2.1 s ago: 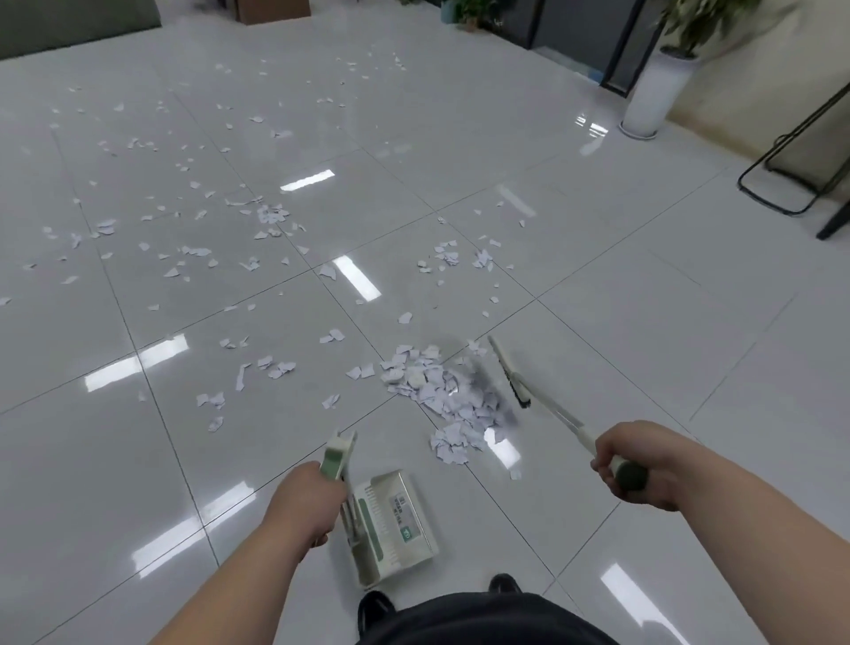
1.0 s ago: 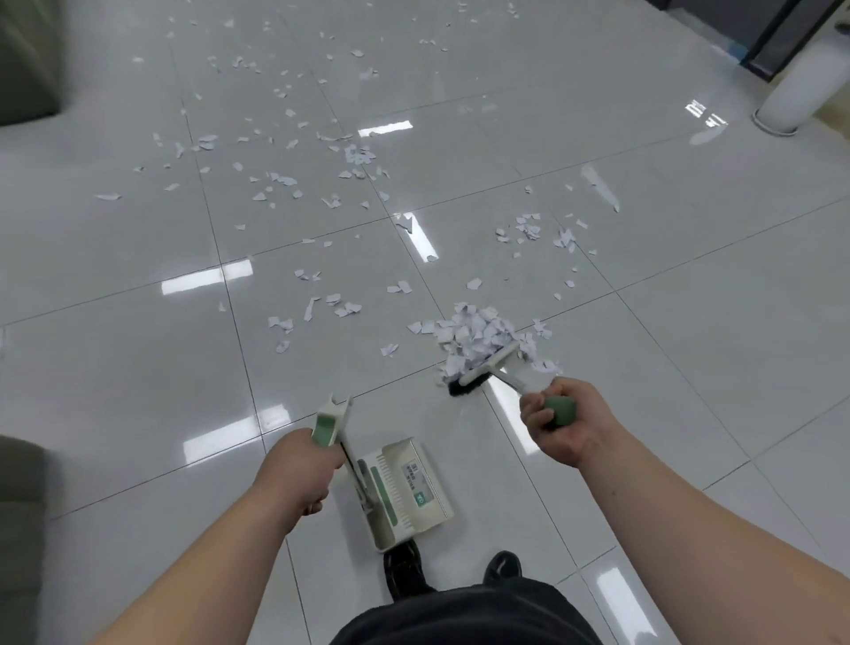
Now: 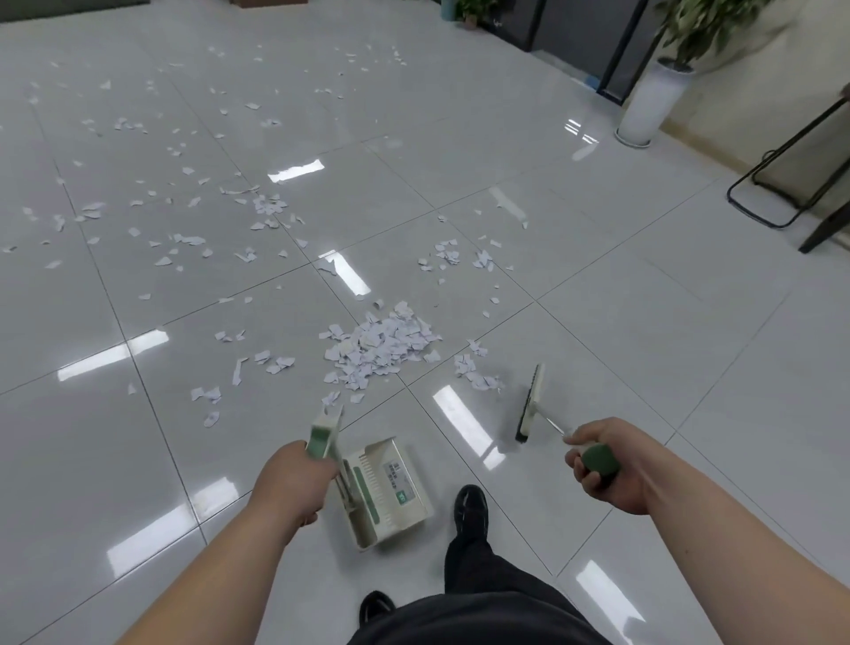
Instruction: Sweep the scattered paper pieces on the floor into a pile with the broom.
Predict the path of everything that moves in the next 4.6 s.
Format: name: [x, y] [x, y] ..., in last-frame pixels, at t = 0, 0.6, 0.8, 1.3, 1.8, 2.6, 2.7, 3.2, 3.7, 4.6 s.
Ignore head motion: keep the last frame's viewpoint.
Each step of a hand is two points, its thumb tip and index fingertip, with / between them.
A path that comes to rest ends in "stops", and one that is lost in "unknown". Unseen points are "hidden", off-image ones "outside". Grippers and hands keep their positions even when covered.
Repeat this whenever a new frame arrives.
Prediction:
broom with green-tipped handle: [554, 424] [493, 342] [470, 313] [528, 270] [588, 276] [447, 257] [426, 252] [394, 227] [341, 273] [311, 227]
cream and green long-handled dustpan: [379, 491] [408, 432] [414, 407] [468, 353] [510, 334] [406, 326] [384, 324] [317, 313] [268, 330] [253, 345]
pile of white paper scraps: [380, 346] [380, 346] [405, 306] [423, 283] [423, 283] [372, 298] [366, 298] [333, 310] [333, 310] [312, 279]
left hand: [322, 471]/[320, 470] [338, 426]/[338, 415] [353, 404]/[355, 394] [401, 348]/[402, 338] [436, 318]/[437, 308] [337, 327]/[335, 316] [321, 325]/[319, 315] [264, 304]/[267, 300] [212, 325]/[211, 318] [207, 335]/[209, 334]
right hand: [567, 451]/[571, 449] [499, 381]/[496, 373] [485, 347]/[485, 339] [551, 304]/[548, 300] [594, 312]/[591, 307] [456, 287]/[451, 283] [440, 279]/[437, 274] [417, 250]/[416, 247] [329, 266]/[331, 265] [331, 226]/[332, 224]

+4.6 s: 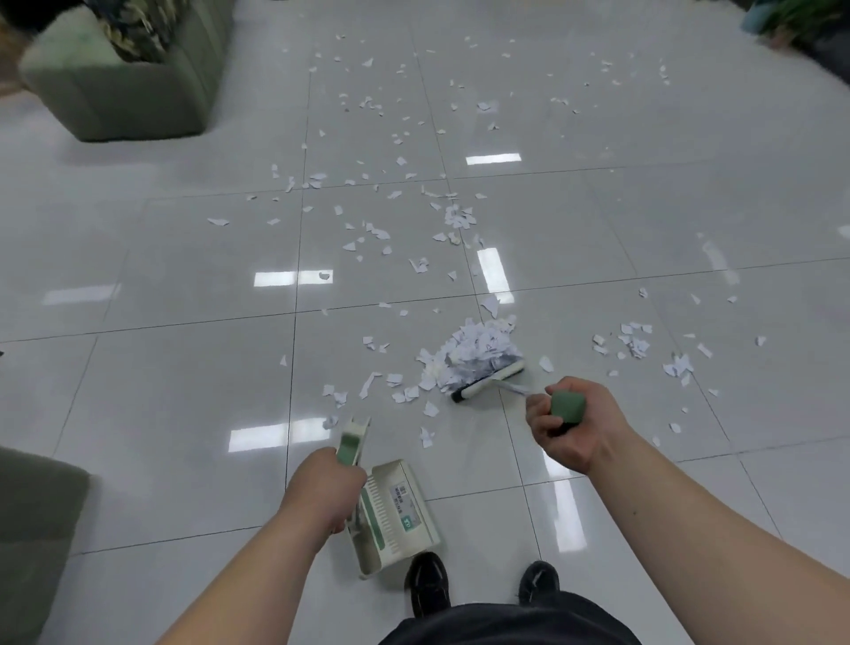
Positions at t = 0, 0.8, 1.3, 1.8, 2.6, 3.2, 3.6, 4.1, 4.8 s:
broom with green-tipped handle: [515, 388] outside outside [829, 345] [838, 315] [697, 233] [710, 211] outside [835, 220]
cream and green long-handled dustpan: [389, 516] [680, 423] [758, 417] [763, 399] [699, 307] [644, 262] [649, 252] [729, 232] [789, 256]
pile of white paper scraps: [475, 354] [477, 339] [477, 339] [477, 339] [477, 339] [619, 211] [510, 298] stops
left hand: [346, 479]/[349, 480] [610, 376]/[619, 371] [675, 370]/[682, 364] [695, 351]/[700, 344] [642, 284]/[646, 273] [604, 249]/[610, 238] [610, 235]/[616, 224] [690, 213]/[700, 207] [731, 234]/[739, 226]
right hand: [543, 401]/[545, 396] outside outside outside [843, 353]/[840, 350] [727, 267]/[730, 263] [755, 240]/[747, 241] outside [847, 247]/[832, 247]

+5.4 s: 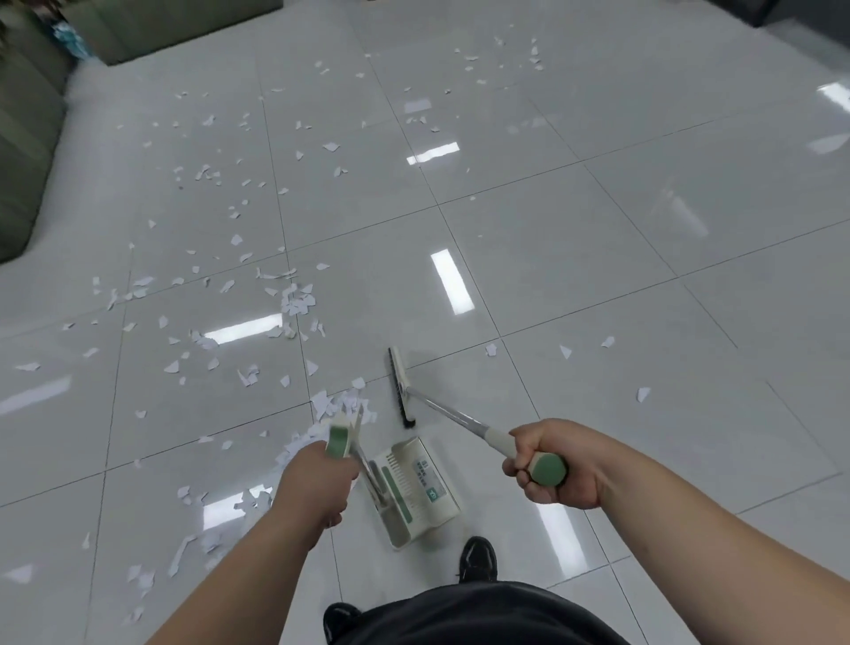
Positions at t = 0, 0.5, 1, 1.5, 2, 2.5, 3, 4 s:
broom with green-tipped handle: [461, 418] [673, 399] [645, 384] [437, 368] [319, 345] [296, 351] [239, 324] [309, 425]
cream and green long-handled dustpan: [409, 491] [481, 449] [493, 439] [377, 430] [252, 436] [213, 442] [237, 417] [374, 507]
left hand: [339, 477]/[337, 472] [403, 426]/[401, 425] [391, 423]/[391, 416] [303, 433]/[295, 428] [188, 452]/[180, 446] [152, 463]/[141, 458] [165, 446]/[159, 441] [327, 610]/[323, 610]
right hand: [518, 468]/[509, 449] [684, 473]/[682, 450] [643, 440]/[641, 432] [457, 421]/[457, 409] [357, 389]/[360, 380] [319, 379]/[318, 370] [282, 344]/[279, 335] [336, 351]/[336, 381]

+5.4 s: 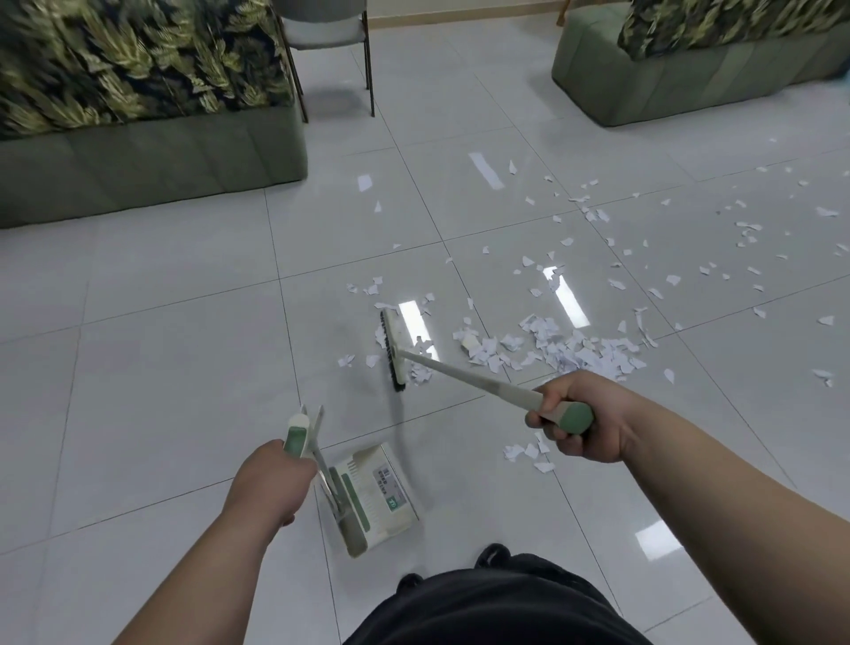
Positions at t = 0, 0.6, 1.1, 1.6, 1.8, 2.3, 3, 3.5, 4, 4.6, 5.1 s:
broom with green-tipped handle: [471, 379] [422, 351] [561, 281] [626, 247] [583, 231] [430, 206] [461, 202] [516, 182] [445, 126] [498, 114] [584, 122]
cream and green long-handled dustpan: [368, 499] [389, 446] [492, 386] [548, 332] [534, 319] [438, 274] [386, 247] [419, 235] [419, 202] [449, 166] [499, 149]
pile of white paper scraps: [574, 351] [574, 351] [739, 190] [592, 343] [592, 343] [592, 343] [592, 343] [532, 282] [581, 210] stops
left hand: [296, 470]/[299, 471] [307, 464]/[306, 460] [413, 380]/[414, 374] [449, 324]/[452, 314] [440, 307]/[442, 297] [359, 270]/[359, 262] [343, 230]/[344, 228] [352, 217]/[354, 211] [361, 189]/[362, 183] [398, 149]/[399, 141] [445, 123]/[447, 116]
right hand: [547, 415]/[529, 400] [471, 356]/[461, 354] [585, 292]/[576, 290] [637, 259]/[632, 257] [617, 250]/[601, 253] [460, 220]/[451, 223] [489, 208]/[482, 216] [523, 187]/[522, 190] [468, 140]/[463, 145] [515, 115]/[517, 118] [591, 125]/[596, 129]

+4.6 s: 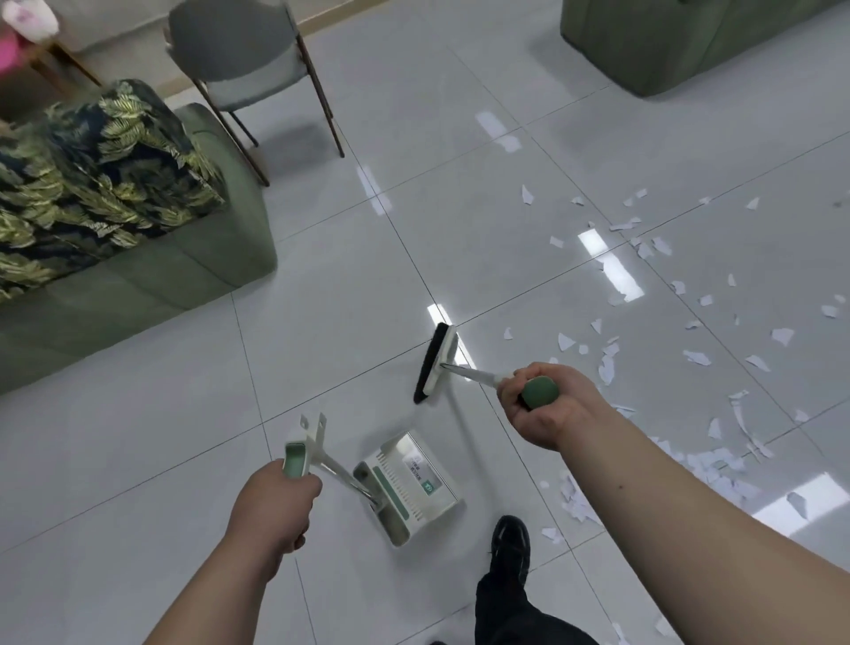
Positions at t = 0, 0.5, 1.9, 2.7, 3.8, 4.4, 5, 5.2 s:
broom with green-tipped handle: [478, 376] [662, 385] [754, 643] outside outside outside hidden hidden
cream and green long-handled dustpan: [404, 488] [492, 428] [513, 564] outside outside outside hidden hidden
pile of white paper scraps: [691, 471] [691, 471] [757, 613] outside outside outside stops
left hand: [303, 493]/[300, 487] [384, 399]/[384, 390] [430, 476]/[434, 481] outside outside outside unknown
right hand: [513, 386]/[518, 373] [683, 408]/[690, 397] outside outside outside outside unknown

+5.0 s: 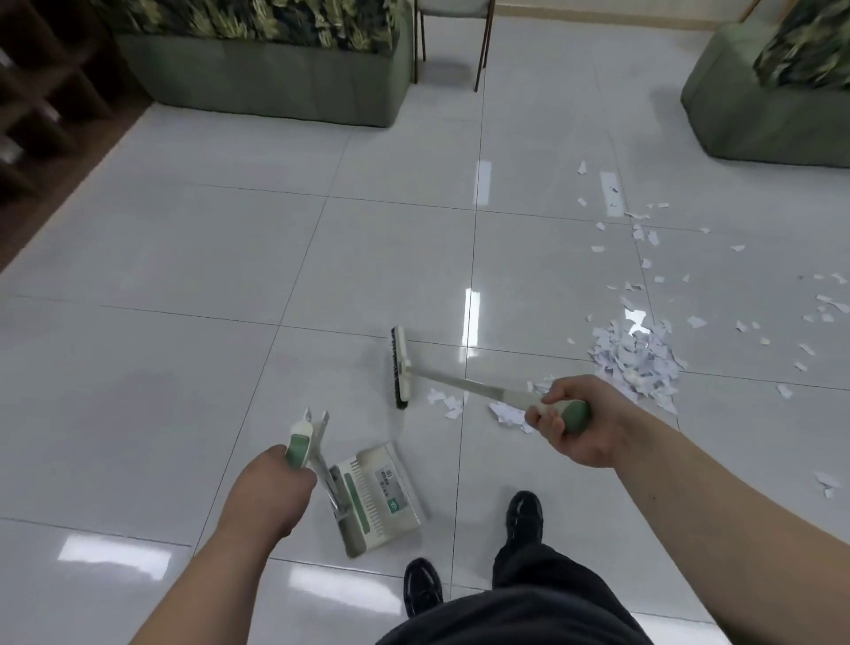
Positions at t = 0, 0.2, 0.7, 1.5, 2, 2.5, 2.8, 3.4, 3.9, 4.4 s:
broom with green-tipped handle: [475, 387] [483, 424] [713, 427] outside [811, 455] outside outside outside outside outside
cream and green long-handled dustpan: [371, 499] [382, 520] [575, 528] [749, 515] [700, 523] [807, 525] outside outside outside [845, 341]
pile of white paper scraps: [634, 364] [634, 364] [715, 375] [672, 375] [672, 375] [672, 375] outside outside [777, 327] [777, 327]
left hand: [291, 481]/[294, 481] [305, 505]/[307, 508] [508, 500]/[509, 503] [646, 489]/[652, 486] [631, 483]/[636, 480] [737, 488]/[738, 487] outside outside outside [789, 324]/[795, 320]
right hand: [545, 408]/[534, 408] [550, 434]/[535, 433] [792, 441]/[759, 437] outside outside outside outside outside outside outside

